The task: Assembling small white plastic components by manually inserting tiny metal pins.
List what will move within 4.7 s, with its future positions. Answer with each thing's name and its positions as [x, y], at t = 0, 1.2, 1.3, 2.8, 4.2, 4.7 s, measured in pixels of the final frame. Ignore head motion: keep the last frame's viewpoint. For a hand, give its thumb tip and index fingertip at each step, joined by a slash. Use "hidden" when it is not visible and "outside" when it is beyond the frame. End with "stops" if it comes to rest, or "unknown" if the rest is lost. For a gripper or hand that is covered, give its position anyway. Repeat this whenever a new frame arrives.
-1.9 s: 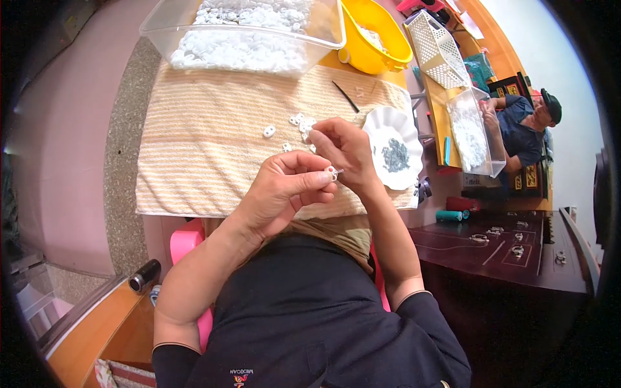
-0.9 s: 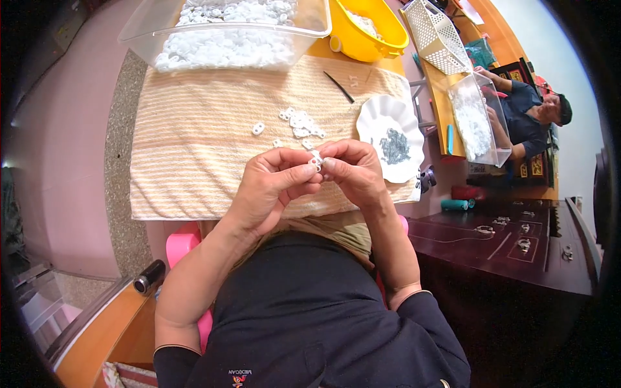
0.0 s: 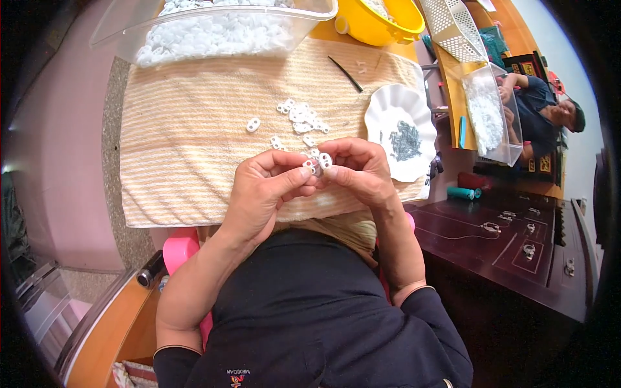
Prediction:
small white plastic base piece: [310, 167] [313, 172] [313, 172] [315, 176] [322, 179] [360, 119]
white oval two-hole plastic cover: [325, 161] [321, 170] [321, 170] [322, 174] [325, 176] [360, 117]
left hand: [305, 169]/[305, 160] [310, 172]/[312, 168] [310, 172]/[312, 168] [310, 176]/[313, 169] [321, 181]/[313, 180] [315, 173]/[313, 172]
right hand: [329, 171]/[320, 148] [326, 179]/[314, 159] [326, 179]/[314, 159] [326, 185]/[316, 162] [326, 189]/[319, 167] [362, 120]/[359, 106]

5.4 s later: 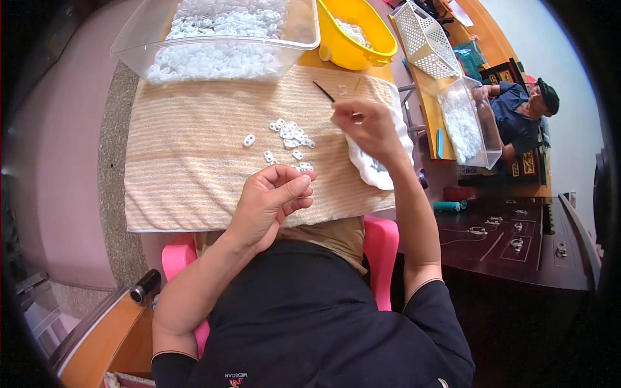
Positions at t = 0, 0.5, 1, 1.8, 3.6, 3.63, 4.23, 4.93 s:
small white plastic base piece: [309, 143] [309, 143] [309, 143] [311, 142] [304, 171] [304, 172] [304, 177] [305, 181]
right hand: [338, 118]/[336, 109] [334, 142]/[329, 131] [338, 142]/[330, 137] [327, 146]/[323, 140] [313, 173]/[311, 170] [313, 173]/[311, 170] [311, 175]/[310, 174] [310, 184]/[311, 183]

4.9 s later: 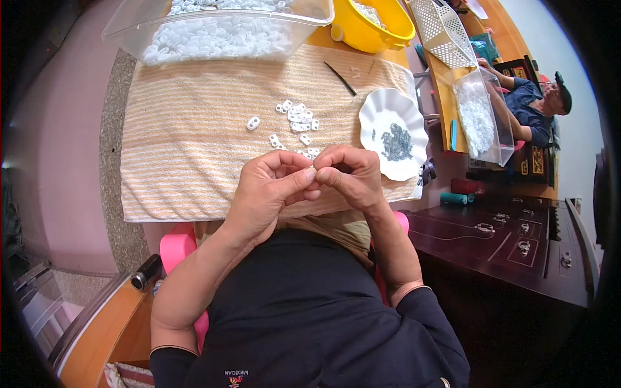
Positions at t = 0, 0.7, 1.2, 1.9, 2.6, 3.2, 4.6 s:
small white plastic base piece: [313, 169] [311, 163] [310, 163] [308, 164] [310, 167] [304, 161] [301, 154]
right hand: [318, 172]/[319, 171] [320, 166]/[315, 161] [321, 164]/[316, 159] [318, 165]/[317, 162] [317, 165]/[316, 170] [319, 163]/[312, 159] [271, 132]/[271, 123]

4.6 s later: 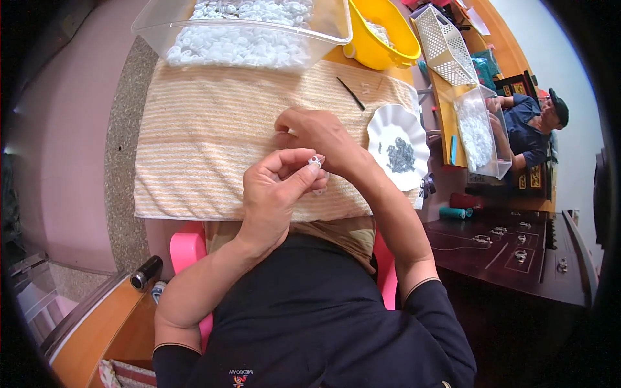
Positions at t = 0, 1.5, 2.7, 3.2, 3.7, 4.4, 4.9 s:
right hand: [286, 140]/[286, 132] [325, 167]/[318, 153] [330, 167]/[324, 148] [332, 168]/[321, 151] [328, 171]/[319, 155] stops

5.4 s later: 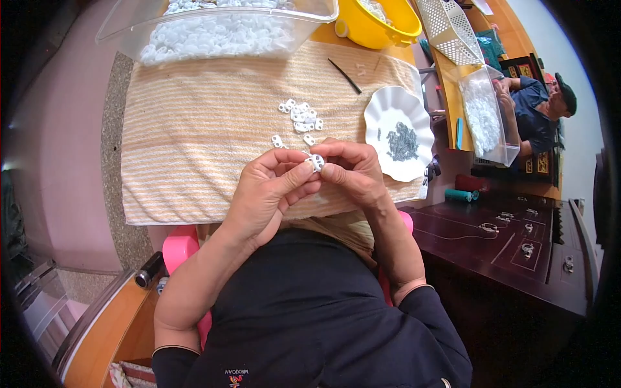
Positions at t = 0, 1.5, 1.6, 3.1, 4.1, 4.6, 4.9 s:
small white plastic base piece: [312, 164] [323, 167] [327, 158] hidden hidden hidden hidden
white oval two-hole plastic cover: [316, 163] [326, 166] [330, 156] hidden hidden hidden hidden
left hand: [306, 164]/[307, 158] [304, 166]/[303, 166] [303, 164]/[302, 165] [314, 175]/[311, 172] [304, 163]/[303, 161] stops
right hand: [323, 169]/[312, 152] [329, 164]/[328, 155] [333, 156]/[332, 146] unknown

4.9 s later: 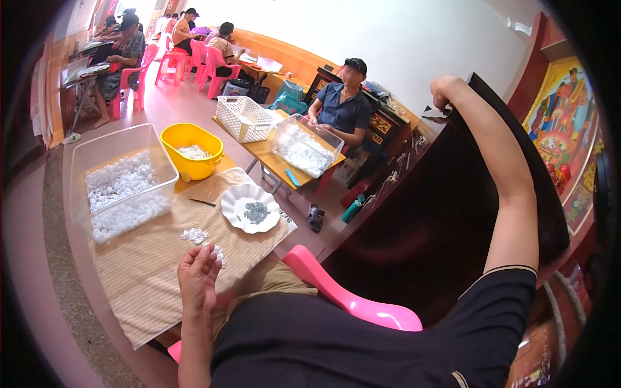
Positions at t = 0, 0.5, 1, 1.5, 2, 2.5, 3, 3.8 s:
right hand: [446, 109]/[446, 105] [441, 114]/[446, 106] [444, 114]/[450, 108] [451, 108]/[449, 102] [442, 105]/[443, 105] [444, 103]/[446, 102] [450, 100]/[449, 97] [454, 100]/[452, 96]

